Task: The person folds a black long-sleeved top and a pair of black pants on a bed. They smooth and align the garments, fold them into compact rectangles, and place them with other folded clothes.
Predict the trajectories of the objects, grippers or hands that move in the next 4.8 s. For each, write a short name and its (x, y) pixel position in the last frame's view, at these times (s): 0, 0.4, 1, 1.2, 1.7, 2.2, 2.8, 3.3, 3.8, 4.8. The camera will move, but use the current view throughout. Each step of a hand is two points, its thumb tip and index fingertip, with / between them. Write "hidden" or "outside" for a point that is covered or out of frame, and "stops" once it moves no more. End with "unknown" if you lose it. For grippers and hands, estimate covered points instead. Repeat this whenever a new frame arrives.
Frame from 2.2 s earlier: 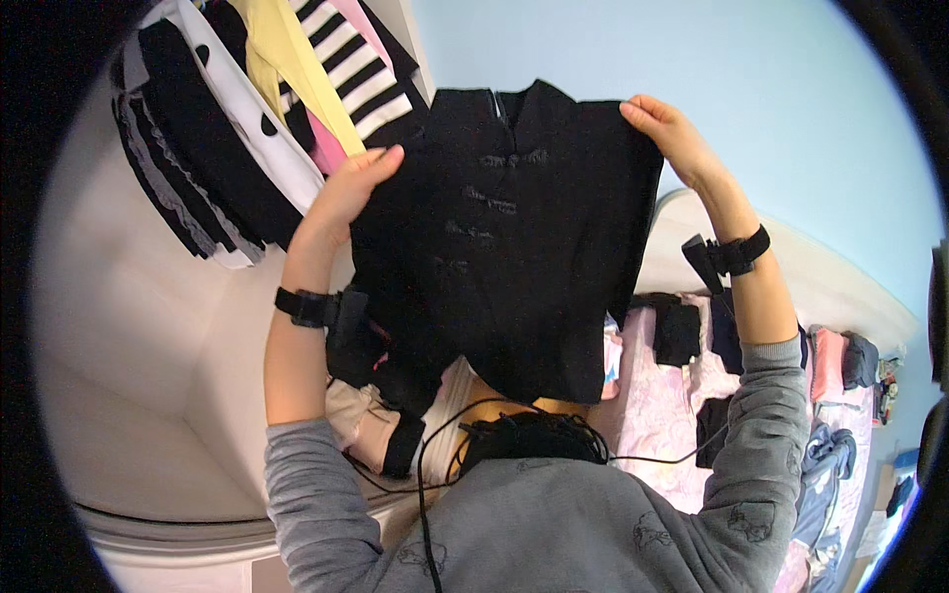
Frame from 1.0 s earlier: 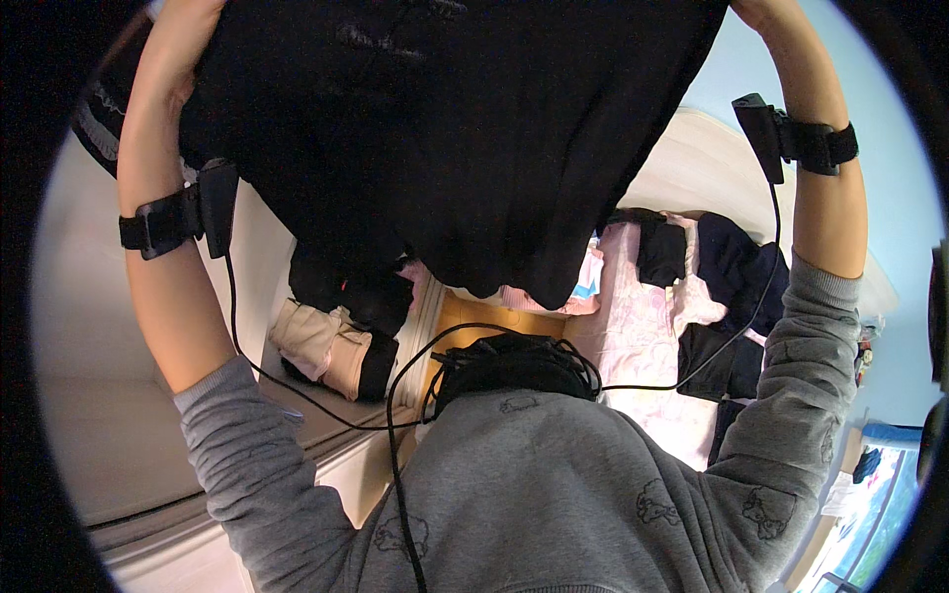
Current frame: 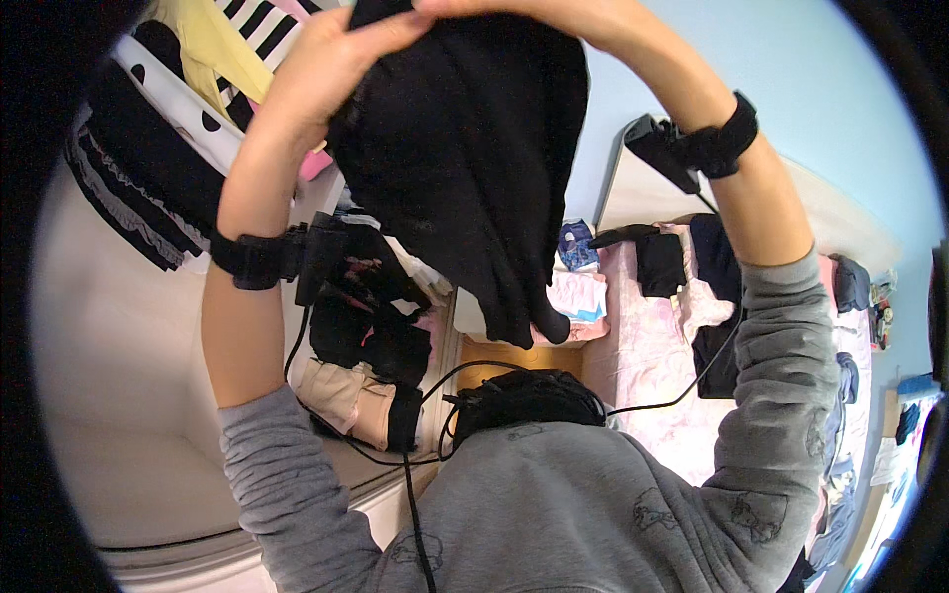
black long-sleeved dress with knot buttons: (467, 163) (399, 168) (416, 161) (427, 169) (488, 202) (485, 202) (479, 210) (478, 221) (488, 205) (483, 207)
left hand: (421, 18)/(424, 11) (240, 6)/(251, 6) outside (388, 6)/(381, 22) (420, 102)/(380, 87) (399, 111)/(360, 136) (407, 120)/(404, 114) (410, 114)/(404, 123) (415, 105)/(382, 129) (410, 113)/(367, 138)
right hand: outside (535, 141)/(523, 147) (547, 219)/(530, 187) (546, 213)/(530, 158) (577, 68)/(567, 67) (585, 61)/(575, 68) (575, 83)/(577, 78) (543, 123)/(541, 117) (541, 80)/(542, 104) (531, 81)/(530, 103)

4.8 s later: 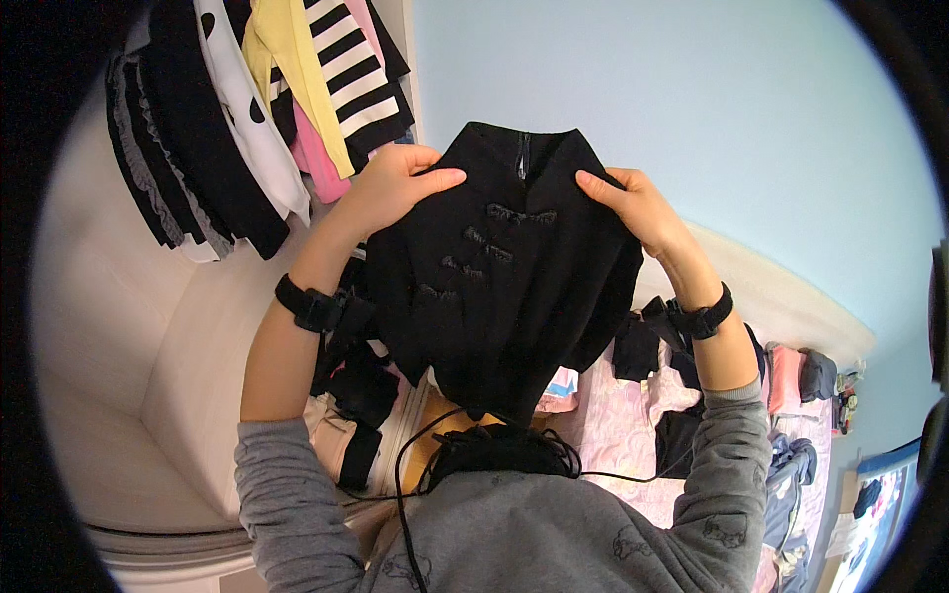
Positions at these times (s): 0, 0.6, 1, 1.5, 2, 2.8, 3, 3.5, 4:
black long-sleeved dress with knot buttons: (504, 282) (507, 267) (500, 278) (496, 245) (511, 274) (503, 243) (504, 262) (506, 254) (494, 268)
left hand: (457, 174)/(410, 187) (461, 144)/(428, 164) (503, 154)/(518, 175) (448, 153)/(436, 174) (515, 207)/(491, 164) (465, 113)/(452, 96) (476, 134)/(458, 115) (441, 132)/(410, 135) (413, 157)/(407, 148)
right hand: (575, 175)/(566, 193) (584, 148)/(574, 160) (522, 149)/(517, 163) (548, 145)/(535, 144) (556, 139)/(557, 135) (596, 135)/(582, 142) (549, 144)/(534, 162) (573, 120)/(547, 139) (571, 143)/(564, 153)

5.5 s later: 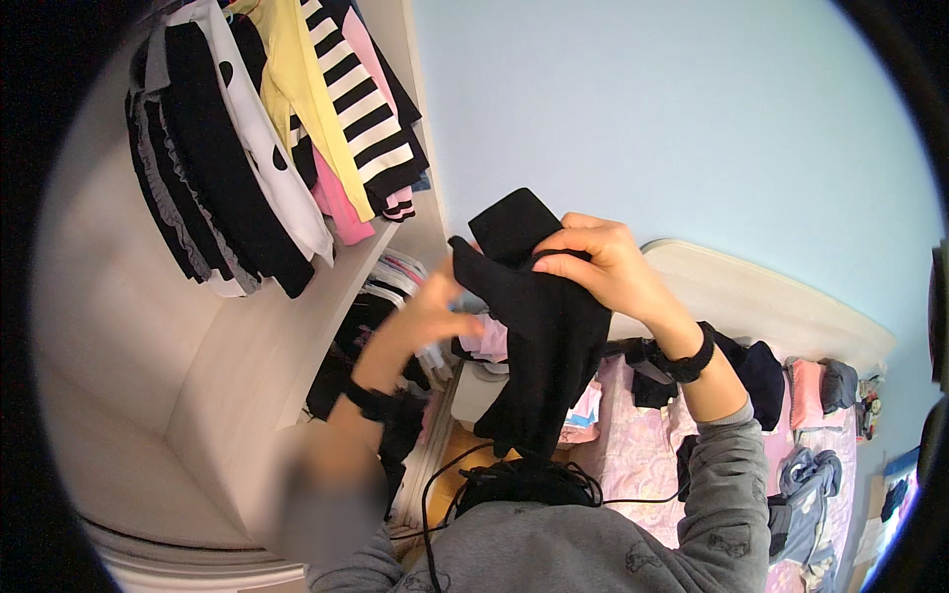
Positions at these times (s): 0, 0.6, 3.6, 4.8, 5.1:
black long-sleeved dress with knot buttons: (546, 334) (515, 308) outside (605, 504) (624, 499)
folded black shorts: (685, 464) (685, 464) (685, 464) (685, 464) (742, 443)
left hand: (494, 314)/(494, 239) (483, 237)/(473, 195) unknown
right hand: (540, 268)/(541, 253) (529, 352)/(544, 328) unknown

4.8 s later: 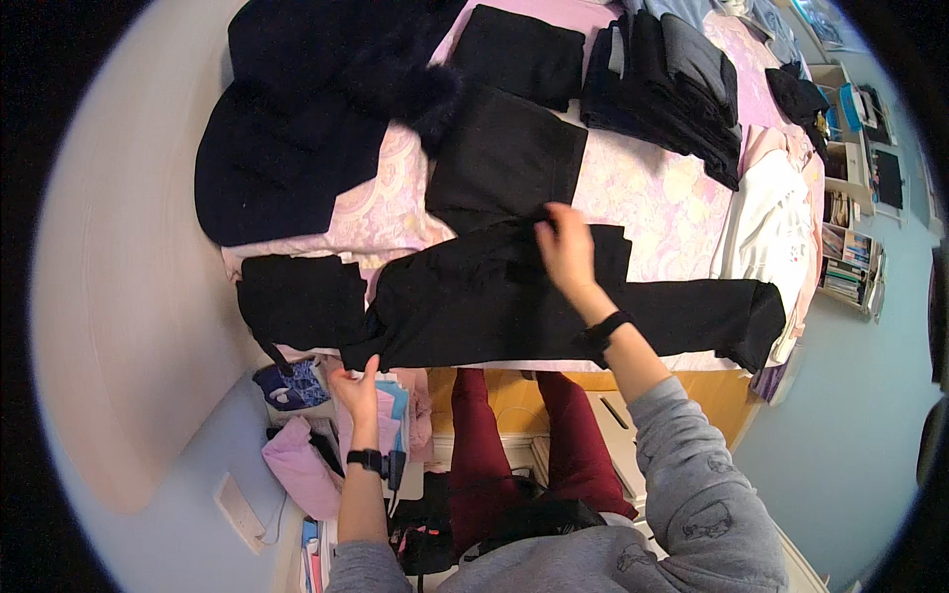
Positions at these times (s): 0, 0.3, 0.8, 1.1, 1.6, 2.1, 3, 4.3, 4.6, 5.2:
black long-sleeved dress with knot buttons: (519, 308) (524, 303) (524, 303) (530, 309) (578, 319) (637, 310) (666, 319) (698, 318) (708, 319) (722, 312)
folded black shorts: (507, 160) (499, 161) (515, 143) (524, 145) stops
left hand: (376, 357)/(359, 364) (412, 320)/(387, 303) (400, 293)/(368, 277) (390, 288)/(373, 279) (359, 274)/(342, 265) (529, 302)/(536, 277) (648, 303)/(659, 291) (726, 285)/(719, 291) (713, 271)/(718, 267) (717, 337)/(729, 338)
right hand: (536, 226)/(546, 208) (535, 149)/(556, 151) (562, 138)/(592, 118) (590, 254)/(589, 237) (658, 312)/(655, 324) (703, 327)/(713, 320) (729, 325)/(735, 315) (721, 329)/(722, 329) (724, 352)/(724, 346) (730, 352)/(737, 333)

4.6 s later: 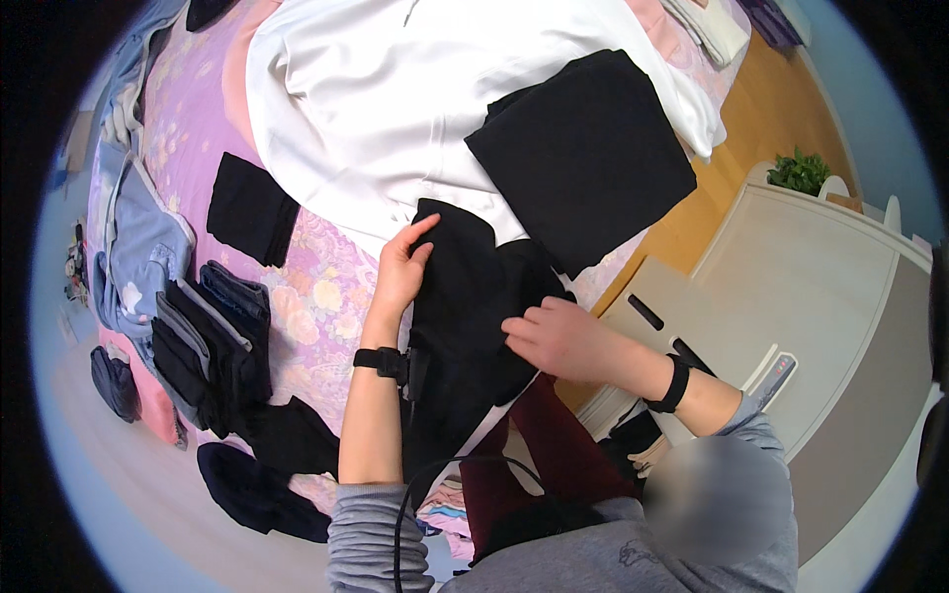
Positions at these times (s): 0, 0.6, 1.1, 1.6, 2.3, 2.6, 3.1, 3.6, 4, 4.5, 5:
black long-sleeved dress with knot buttons: (460, 356) (448, 346) (473, 361) (466, 351) (440, 367) (418, 376) (404, 383) (435, 411) (475, 434) outside outside
left hand: (432, 244)/(434, 219) (487, 366)/(510, 335) (454, 315)/(441, 279) (426, 262)/(435, 254) (537, 454)/(571, 438) (542, 452)/(566, 435) (524, 426)/(504, 412) (409, 483)/(405, 479) (427, 538)/(424, 537) outside outside
right hand: (530, 349)/(521, 342) (546, 327)/(509, 314) (566, 293)/(561, 285) (532, 265)/(536, 237) (436, 199)/(429, 189) (447, 258)/(404, 273) (570, 417)/(547, 401) (745, 376)/(736, 366) (769, 379)/(760, 365) (834, 506)/(827, 512) unknown

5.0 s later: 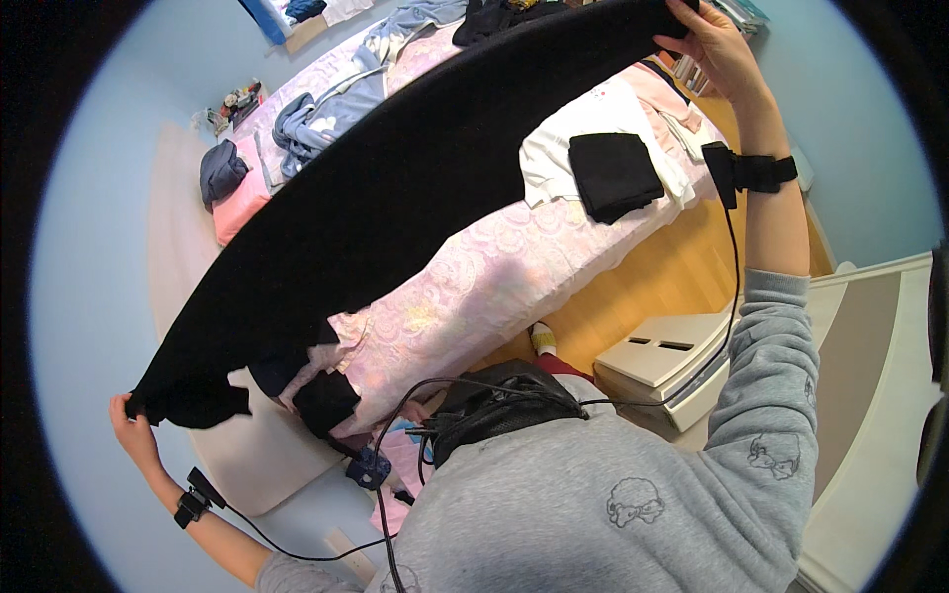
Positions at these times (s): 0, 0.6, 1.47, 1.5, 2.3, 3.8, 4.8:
black long-sleeved dress with knot buttons: (378, 193) (406, 230) (398, 327) (403, 324) (465, 302) (481, 316) (474, 269)
left hand: (134, 407)/(129, 400) (165, 408)/(161, 400) (248, 439)/(244, 430) (253, 442)/(249, 433) (259, 456)/(257, 444) (393, 446)/(390, 446) (368, 401)/(363, 403)
right hand: (677, 4)/(662, 3) (634, 20)/(617, 14) (689, 212)/(692, 213) (687, 217)/(691, 218) (666, 233)/(658, 222) (668, 276)/(664, 271) (516, 175)/(515, 173)

